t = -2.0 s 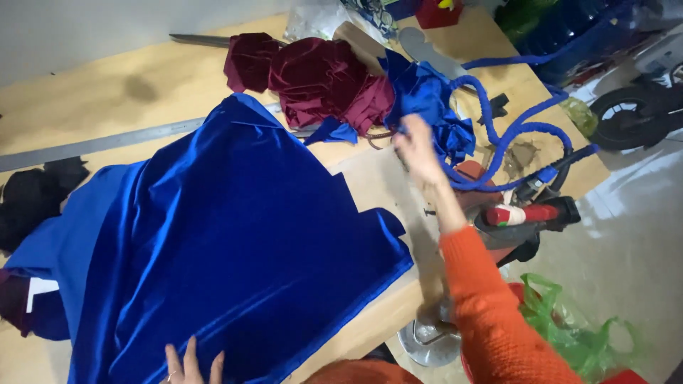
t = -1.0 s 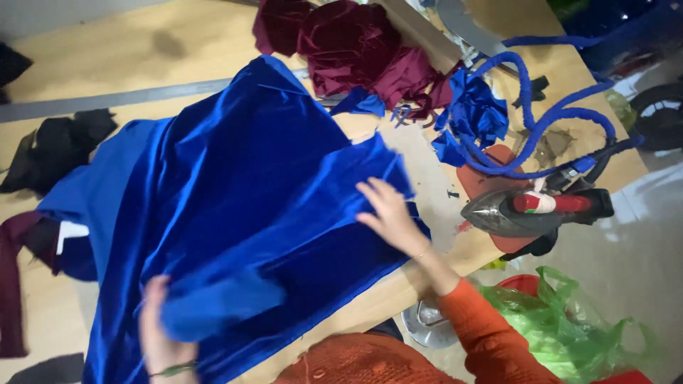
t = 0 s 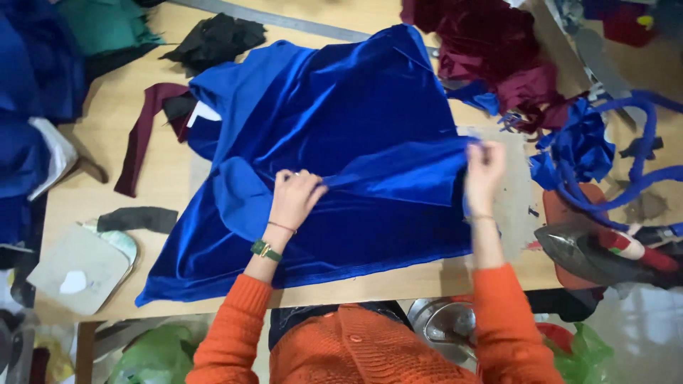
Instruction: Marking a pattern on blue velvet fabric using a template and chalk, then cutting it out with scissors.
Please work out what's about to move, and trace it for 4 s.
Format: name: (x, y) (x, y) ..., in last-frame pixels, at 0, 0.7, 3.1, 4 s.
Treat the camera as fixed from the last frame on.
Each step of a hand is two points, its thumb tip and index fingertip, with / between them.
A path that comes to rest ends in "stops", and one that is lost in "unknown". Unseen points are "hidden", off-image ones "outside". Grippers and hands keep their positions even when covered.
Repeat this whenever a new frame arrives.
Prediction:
blue velvet piece: (400, 173) (469, 121) (409, 162) (400, 123)
left hand: (323, 187)/(319, 183) (218, 136)/(221, 124) (173, 184)/(172, 184) (241, 163)/(239, 168)
right hand: (474, 146)/(481, 142) (681, 77)/(682, 65) (439, 170)/(437, 153) (536, 154)/(533, 140)

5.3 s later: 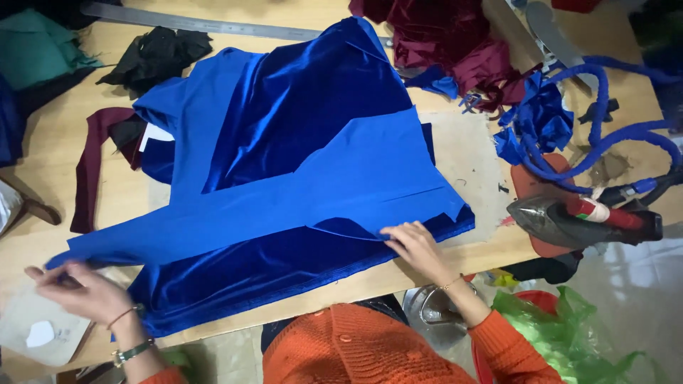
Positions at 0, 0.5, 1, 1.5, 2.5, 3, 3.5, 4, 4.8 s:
blue velvet piece: (357, 187) (365, 186) (363, 209) (367, 215) (328, 220) (338, 220) (337, 210) (366, 143) (390, 67)
left hand: (68, 263)/(53, 275) (337, 236)/(339, 215) (334, 265)/(332, 260) (272, 225)/(264, 212) (296, 223)/(287, 209) (308, 180)/(300, 171) (366, 229)/(342, 216) (317, 192)/(313, 171) (321, 79)/(339, 53)
right hand: (387, 243)/(383, 233) (439, 211)/(434, 201) (455, 250)/(453, 245) (444, 234)/(448, 223) (338, 263)/(341, 259) (373, 223)/(377, 209) (327, 179)/(333, 179) (448, 82)/(440, 105) (488, 87)/(493, 82)

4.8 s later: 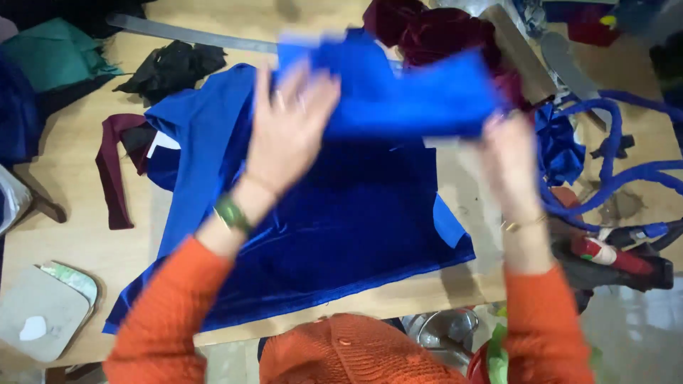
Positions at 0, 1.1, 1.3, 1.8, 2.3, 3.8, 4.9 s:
blue velvet piece: (390, 96) (352, 216) (352, 214) (352, 203) (357, 206) (366, 234) (361, 223)
left hand: (316, 106)/(336, 81) (307, 210)/(300, 194) (304, 201)/(297, 197) (300, 205)/(283, 196) (307, 238)/(299, 239) (310, 257)/(302, 257) (313, 139)/(305, 134)
right hand: (490, 121)/(496, 116) (395, 198)/(395, 186) (392, 194)/(394, 188) (397, 176)/(402, 163) (420, 234)/(430, 229) (431, 246)/(435, 238) (359, 129)/(361, 110)

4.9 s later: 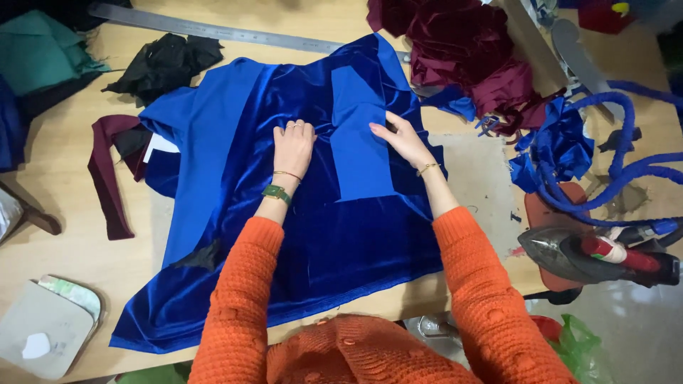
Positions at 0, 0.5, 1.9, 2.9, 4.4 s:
left hand: (316, 137)/(308, 132) (336, 234)/(334, 217) (305, 214)/(296, 200) (374, 257)/(361, 224) (431, 257)/(436, 222)
right hand: (366, 128)/(368, 107) (403, 198)/(401, 185) (396, 225)/(401, 202) (427, 230)/(441, 221) (488, 125)/(488, 113)

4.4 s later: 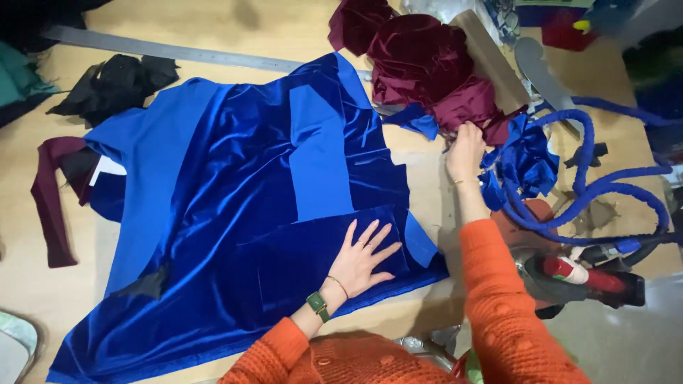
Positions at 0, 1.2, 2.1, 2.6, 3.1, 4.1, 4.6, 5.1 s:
large tailor's scissors: (454, 137) (543, 110) (437, 203) (410, 202) (399, 204) (384, 208) (382, 207) (457, 106)
small maroon fabric scrap: (497, 130) (505, 169) (486, 206) (478, 200) (467, 201) hidden hidden (455, 183)
left hand: (395, 277)/(400, 241) (392, 267)/(392, 232) (380, 252)/(367, 218) (383, 272)/(365, 234) unknown
right hand: (456, 142)/(455, 130) (522, 150)/(547, 136) (459, 209)/(434, 202) (423, 208)/(403, 199) (409, 217)/(386, 200) (389, 216)/(393, 216) (384, 215)/(389, 214) (459, 141)/(449, 137)

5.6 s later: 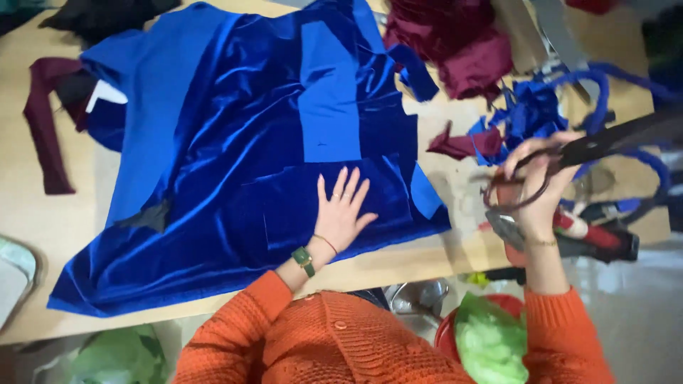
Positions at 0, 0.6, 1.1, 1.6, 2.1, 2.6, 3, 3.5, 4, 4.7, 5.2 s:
large tailor's scissors: (576, 151) (396, 237) (410, 258) (348, 329) (312, 296) (310, 275) (314, 280) (307, 273) (307, 255) (304, 244) (362, 283)
small blue velvet offcut: hidden hidden hidden hidden hidden hidden hidden hidden (267, 210) (269, 214) (155, 160)
left hand: (376, 215)/(368, 181) (327, 141)/(325, 128) (289, 109)/(278, 100) (277, 177)/(276, 172) (282, 255)/(276, 242) (274, 248)/(274, 245) (272, 248)/(274, 247) (273, 250)/(274, 246) (273, 249)/(276, 247) (264, 237)/(265, 236) (276, 162)/(269, 146)
right hand: (538, 154)/(547, 146) (395, 240)/(385, 239) (416, 268)/(391, 266) (359, 343)/(334, 314) (318, 314)/(302, 316) (313, 301)/(310, 280) (316, 304)/(314, 279) (307, 294)/(297, 290) (308, 265)/(295, 275) (301, 258)/(301, 269) (363, 298)/(347, 300)

